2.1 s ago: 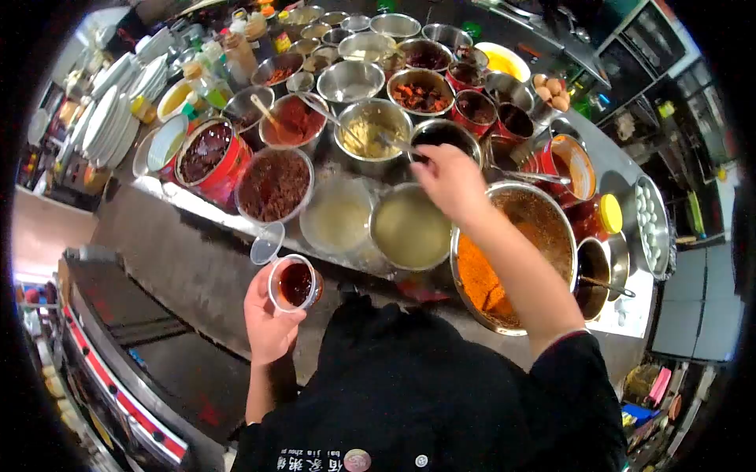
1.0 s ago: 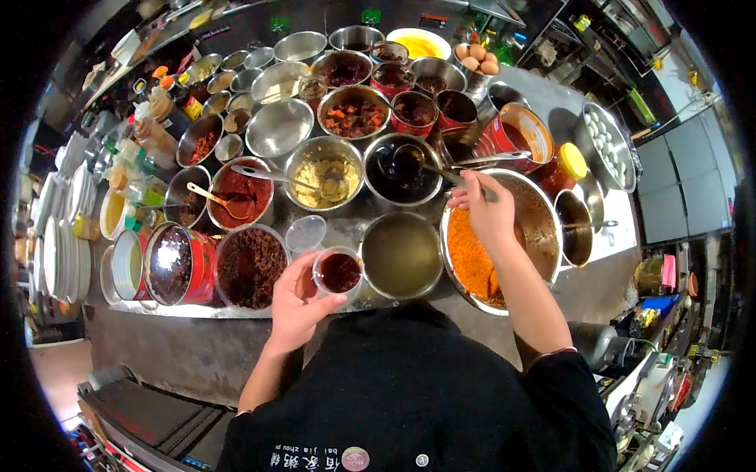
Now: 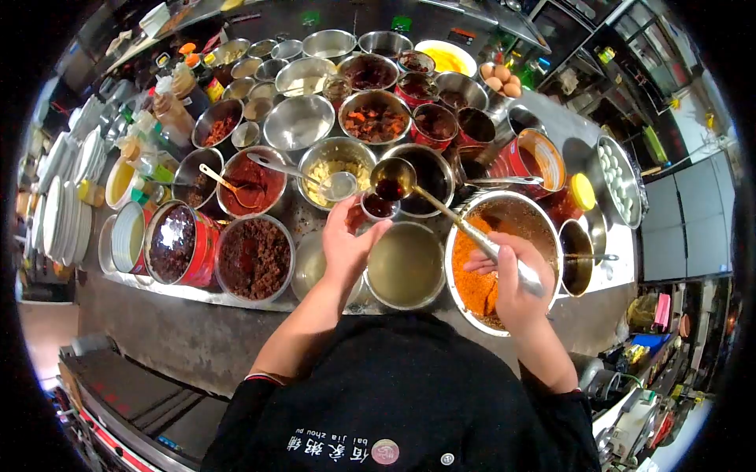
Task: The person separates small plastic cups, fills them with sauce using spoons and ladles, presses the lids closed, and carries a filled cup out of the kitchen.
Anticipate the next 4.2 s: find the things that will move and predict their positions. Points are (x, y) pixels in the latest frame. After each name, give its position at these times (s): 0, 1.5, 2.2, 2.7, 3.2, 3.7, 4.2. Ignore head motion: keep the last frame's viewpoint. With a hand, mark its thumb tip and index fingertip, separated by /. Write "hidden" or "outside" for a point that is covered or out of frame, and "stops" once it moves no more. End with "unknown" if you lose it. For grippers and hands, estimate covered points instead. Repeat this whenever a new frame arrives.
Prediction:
small clear plastic sauce cup with hinged lid: (379, 204) (355, 221) (374, 219) (419, 225) (408, 235) (412, 224) (410, 227)
long-handled steel ladle: (452, 218) (504, 172) (530, 174) (528, 224) (481, 275) (486, 259) (528, 204)
left hand: (388, 224)/(366, 194) (366, 244)/(341, 206) (383, 243)/(364, 203) (417, 250)/(403, 210) (412, 257)/(395, 217) (411, 251)/(394, 207) (414, 253)/(397, 211)
right hand: (507, 245)/(490, 236) (497, 172)/(500, 174) (535, 180)/(536, 181) (581, 250)/(571, 251) (529, 330)/(531, 323) (533, 322)/(534, 314) (578, 241)/(565, 236)

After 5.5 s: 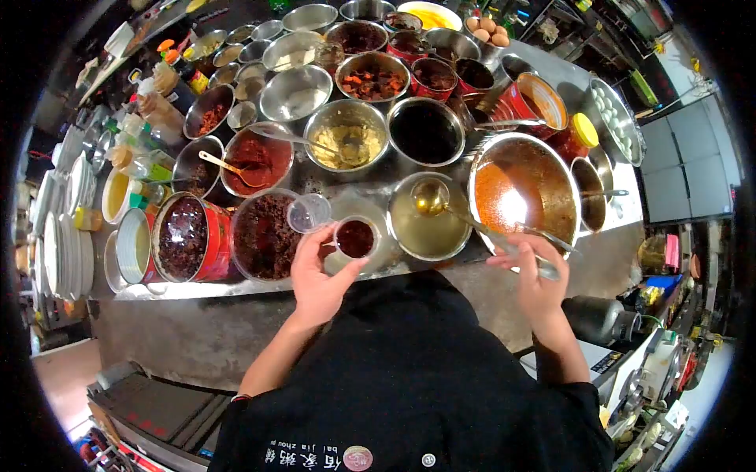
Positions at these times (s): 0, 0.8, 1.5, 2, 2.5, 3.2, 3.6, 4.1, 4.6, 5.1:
small clear plastic sauce cup with hinged lid: (354, 238) (386, 220) (375, 220) (381, 247) (568, 293) (636, 294) (631, 289) (639, 256) (641, 240) (640, 232)
long-handled steel ladle: (482, 229) (468, 235) (485, 232) (470, 248) (574, 264) hidden hidden hidden hidden hidden
left hand: (361, 260)/(338, 226) (388, 244)/(364, 204) (383, 243)/(359, 206) (389, 274)/(361, 228) (568, 314)/(562, 272) (633, 301)/(633, 280) (634, 285)/(631, 279) (641, 245)/(637, 250) (641, 226)/(635, 233) (640, 220)/(633, 226)
right hand: (520, 244)/(508, 240) (531, 287)/(520, 278) (529, 266)/(520, 256) (490, 263)/(494, 251) (616, 236)/(582, 228) (637, 303)/(640, 296) (638, 281)/(631, 283) (645, 249)/(640, 254) (646, 234)/(642, 232) (643, 235)/(638, 227)

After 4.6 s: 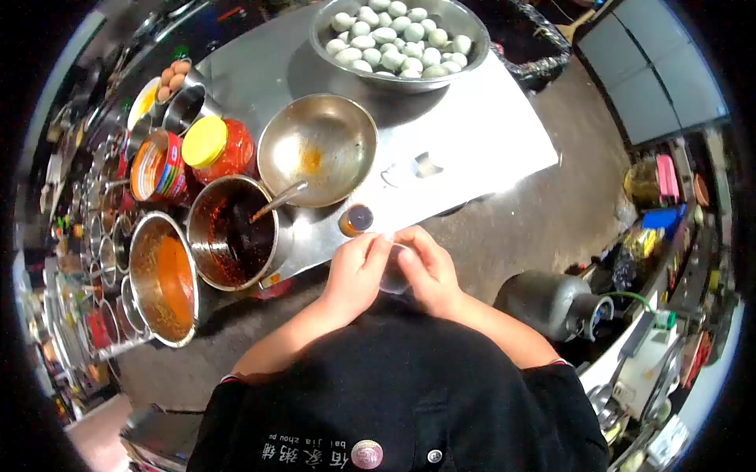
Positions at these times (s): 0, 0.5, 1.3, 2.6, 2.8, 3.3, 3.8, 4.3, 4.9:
small clear plastic sauce cup with hinged lid: (393, 268) (407, 240) (396, 210) hidden hidden hidden hidden hidden hidden
small clear plastic sauce cup with hinged lid: (408, 172) (408, 172) (408, 172) (203, 350) (196, 354) (177, 343) (182, 344) (184, 346) (196, 336)
steel ladle coated in chili oil: (274, 203) (274, 203) (274, 203) (274, 203) (267, 206) (221, 265) (243, 270) (240, 256) (225, 250)
left hand: (386, 235)/(389, 249) (388, 217)/(392, 231) (375, 238)/(370, 231) (204, 375)/(197, 336) (192, 379)/(190, 337) (188, 366)/(176, 322) (196, 363)/(178, 322) (203, 362)/(182, 322) (212, 347)/(189, 321)
right hand: (395, 255)/(396, 248) (399, 255)/(399, 230) (399, 205)/(406, 201) (290, 211)/(308, 218) (270, 185)/(280, 181) (231, 295)/(218, 279) (250, 286)/(236, 274) (250, 273)/(239, 263) (230, 231)/(236, 237)

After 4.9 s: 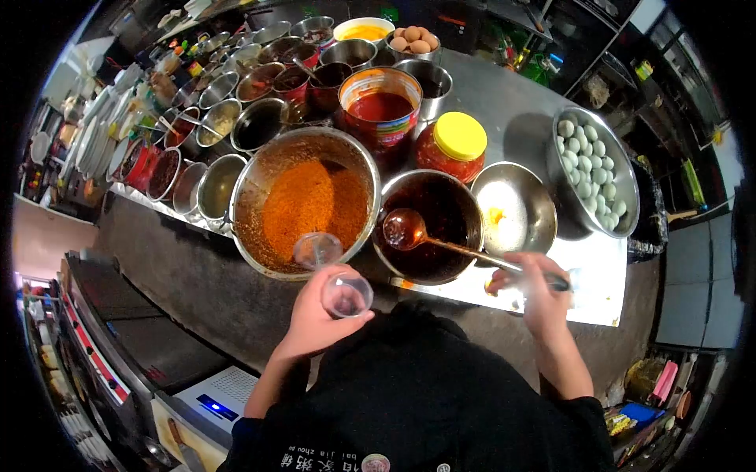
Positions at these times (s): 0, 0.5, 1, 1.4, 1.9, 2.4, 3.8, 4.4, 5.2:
small clear plastic sauce cup with hinged lid: (346, 295) (399, 238) (413, 230) (410, 228) (401, 226) (346, 239) (344, 250) (344, 254) (387, 253)
steel ladle coated in chili oil: (467, 251) (488, 253) (473, 286) (477, 293) (510, 265) (473, 261) (462, 264) (473, 263) (477, 276)
left hand: (370, 320)/(356, 277) (413, 260)/(381, 221) (423, 254)/(389, 216) (425, 256)/(392, 216) (416, 249)/(382, 209) (371, 257)/(335, 221) (369, 266)/(335, 230) (370, 271)/(338, 234) (404, 274)/(373, 238)
right hand: (527, 257)/(506, 258) (570, 339)/(568, 310) (503, 399)/(518, 383) (505, 397)/(513, 395) (573, 357)/(574, 341) (491, 301)/(490, 287) (511, 257)/(496, 261) (518, 269)/(502, 264) (564, 336)/(547, 313)

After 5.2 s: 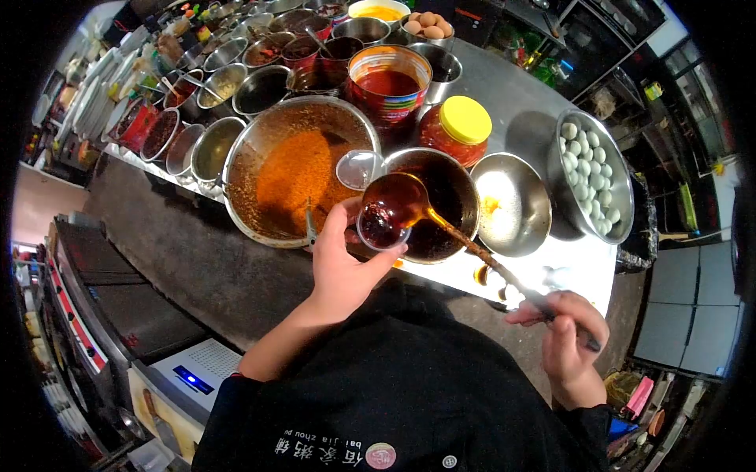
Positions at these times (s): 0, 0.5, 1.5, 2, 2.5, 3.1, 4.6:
small clear plastic sauce cup with hinged lid: (383, 225) (367, 236) (124, 213) (153, 196) (169, 182) (183, 161) (180, 165)
long-handled steel ladle: hidden hidden (191, 161) (197, 148) (186, 141) (159, 150) (163, 151)
steel ladle coated in chili oil: (478, 251) (479, 229) (464, 222) stops
left hand: (400, 246)/(372, 206) (382, 262)/(350, 215) (133, 224)/(119, 199) (159, 207)/(149, 184) (173, 192)/(166, 172) (188, 170)/(179, 150) (185, 175)/(175, 157)
right hand: (563, 320)/(547, 296) (536, 245)/(524, 243) (192, 174)/(200, 165) (200, 151)/(203, 149) (190, 157)/(189, 149) (159, 177)/(152, 166) (167, 175)/(159, 163)

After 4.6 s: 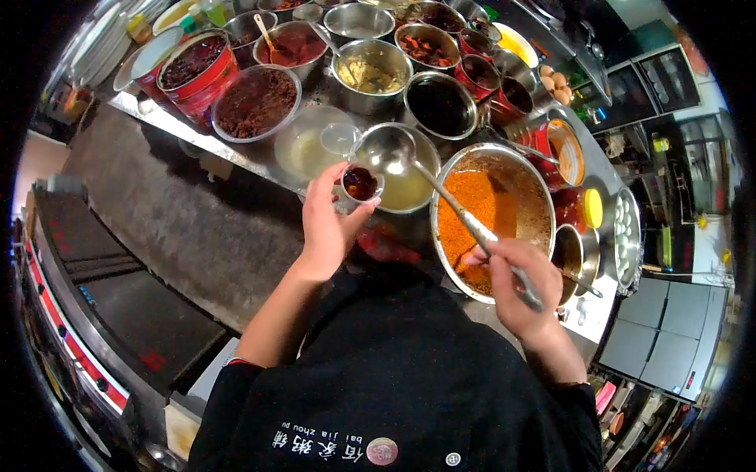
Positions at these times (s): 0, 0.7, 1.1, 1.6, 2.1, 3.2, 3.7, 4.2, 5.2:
small clear plastic sauce cup with hinged lid: (360, 183) (352, 185) (352, 182) (388, 159) (397, 161) (389, 161) (421, 148) (424, 155) (346, 189)
long-handled steel ladle: (449, 201) (489, 145) (483, 138) (475, 175) (544, 148) (546, 127) (558, 150) (515, 195) (471, 201)
left hand: (371, 202)/(349, 166) (363, 201)/(341, 165) (363, 198)/(343, 164) (397, 179)/(373, 141) (409, 181)/(391, 144) (401, 182)/(385, 140) (424, 169)/(412, 130) (432, 180)/(412, 133) (360, 205)/(339, 172)
right hand: (493, 257)/(492, 242) (500, 177)/(500, 164) (502, 154)/(497, 149) (518, 226)/(515, 209) (560, 170)/(556, 166) (554, 118)/(551, 128) (593, 165)/(581, 164) (531, 263)/(542, 250) (507, 241)/(503, 232)

